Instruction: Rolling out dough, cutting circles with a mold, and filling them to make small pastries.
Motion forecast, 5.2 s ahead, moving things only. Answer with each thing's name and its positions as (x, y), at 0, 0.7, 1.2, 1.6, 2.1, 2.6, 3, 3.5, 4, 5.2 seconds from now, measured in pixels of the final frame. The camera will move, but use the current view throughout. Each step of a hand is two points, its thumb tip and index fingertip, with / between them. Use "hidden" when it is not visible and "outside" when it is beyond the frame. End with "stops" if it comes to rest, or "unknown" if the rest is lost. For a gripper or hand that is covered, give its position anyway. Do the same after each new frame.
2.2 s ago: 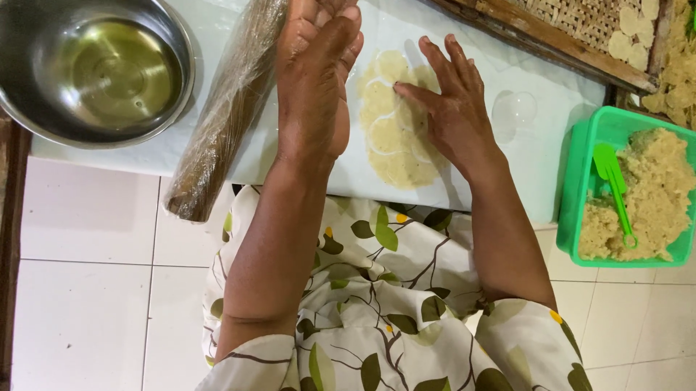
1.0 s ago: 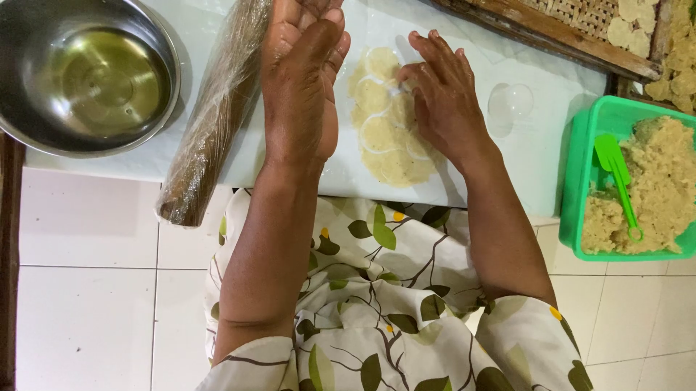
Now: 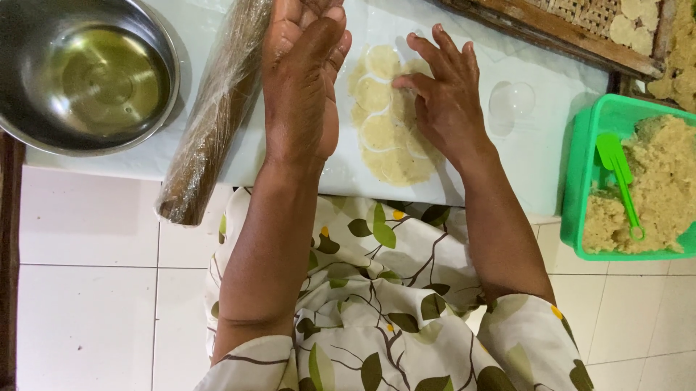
left hand: (338, 26)/outside (350, 22)/outside (347, 27)/outside (338, 29)/outside (323, 22)/outside (325, 17)/outside (341, 16)/outside (466, 71)/(525, 61) (410, 42)/outside (455, 90)/(488, 33)
right hand: (424, 95)/(398, 88) (499, 130)/(500, 124) (489, 128)/(496, 121) (486, 125)/(498, 121) (511, 128)/(485, 97) (506, 111)/(495, 98) (397, 62)/(410, 59) (117, 102)/(146, 62) (171, 2)/outside (472, 80)/(464, 38)

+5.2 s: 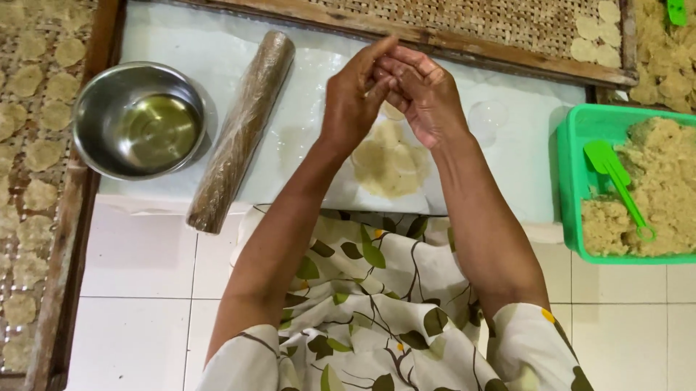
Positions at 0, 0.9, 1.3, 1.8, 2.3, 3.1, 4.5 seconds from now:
ragged flat dough trimming: (389, 182) (389, 182) (389, 182) (389, 182) (389, 182) (380, 179) (444, 162)
left hand: (394, 86)/(393, 39) (325, 113)/(331, 99) (319, 116)/(336, 104) (320, 124)/(332, 109) (321, 118)/(336, 93) (326, 119)/(342, 93) (348, 118)/(352, 91)
right hand: (395, 72)/(391, 52) (364, 102)/(350, 106) (377, 118)/(356, 120) (362, 133)/(347, 126) (369, 147)/(361, 151) (380, 177)/(374, 170) (460, 162)/(460, 156)

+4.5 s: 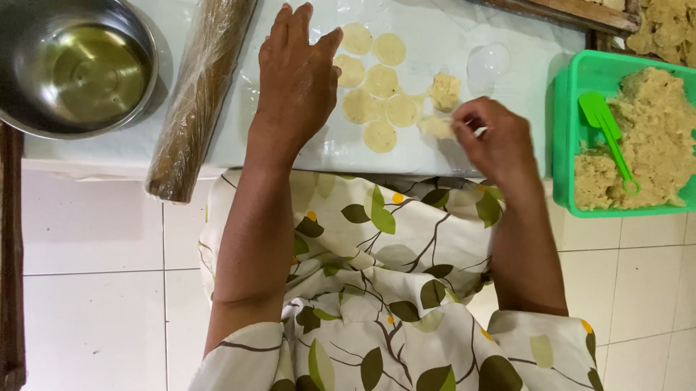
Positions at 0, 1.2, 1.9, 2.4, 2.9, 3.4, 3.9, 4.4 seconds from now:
ragged flat dough trimming: (437, 127) (441, 81) stops
left hand: (328, 71)/(335, 34) (317, 63)/(333, 32) (319, 73)/(331, 35) stops
right hand: (457, 129)/(459, 123) (489, 92)/(456, 64) (382, 92)/(358, 93) (425, 112)/(388, 105) (399, 117)/(378, 112) (390, 114)/(374, 104) (397, 112)/(386, 108) (381, 126)/(379, 119)

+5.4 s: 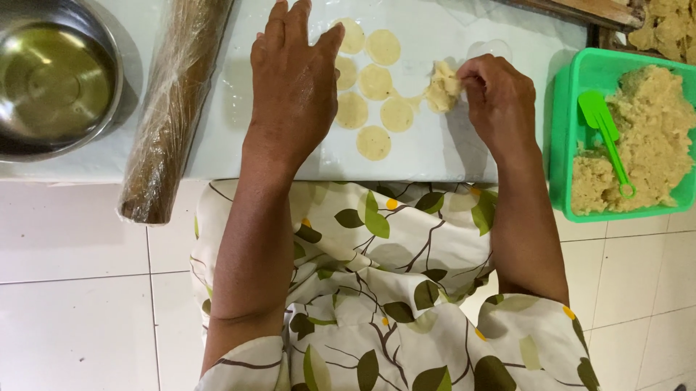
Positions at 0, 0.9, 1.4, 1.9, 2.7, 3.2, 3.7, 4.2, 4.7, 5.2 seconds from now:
right hand: (469, 80)/(463, 78) (425, 96)/(396, 93) (451, 113)/(437, 107) (427, 109)/(410, 94) (458, 90)/(461, 88) (476, 84)/(465, 82) (454, 105)/(442, 103) (417, 128)/(416, 123) (393, 139)/(400, 125) (403, 115)/(406, 106)

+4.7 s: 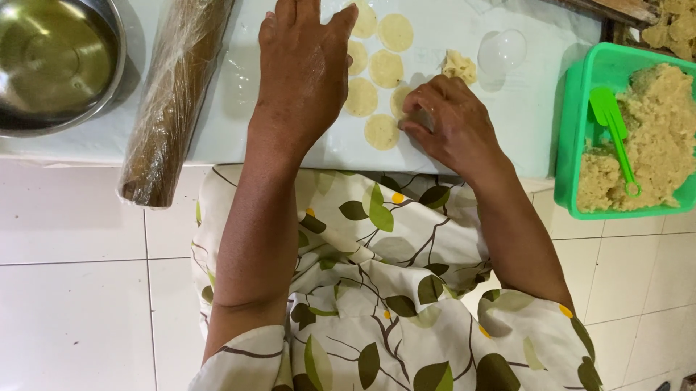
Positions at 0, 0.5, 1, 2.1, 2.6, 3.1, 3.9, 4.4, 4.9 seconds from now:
thin round dough disc: (386, 68) (386, 68) (386, 68) (382, 73) (393, 65) (490, 39) outside outside outside
left hand: (339, 54)/(347, 10) (336, 50)/(341, 2) (324, 45)/outside (329, 44)/outside (341, 51)/(346, 2) (345, 51)/outside (354, 18)/outside (331, 36)/outside (328, 41)/outside
right hand: (404, 127)/(411, 112) (415, 101)/(419, 92) (418, 84)/(421, 80) (390, 98)/(382, 64) (408, 77)/(395, 43) (530, 25)/outside outside outside outside

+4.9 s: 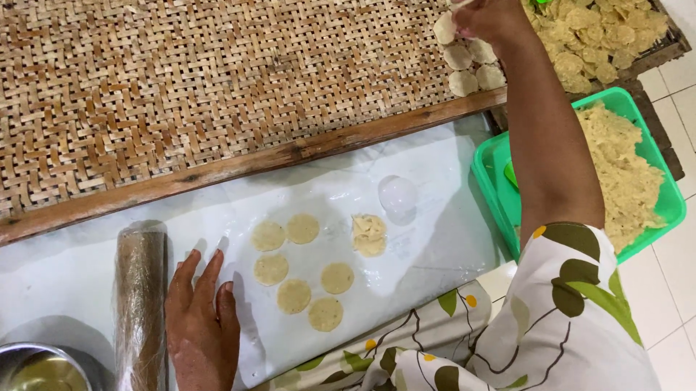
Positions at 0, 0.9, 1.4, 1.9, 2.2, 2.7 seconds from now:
left hand: (227, 292)/(221, 259) (229, 292)/(222, 259) (227, 294)/(220, 259) (211, 288)/(198, 256) (209, 285)/(198, 255) (212, 282)/(200, 254)
right hand: (455, 19)/(456, 5) (473, 20)/(473, 17) unknown

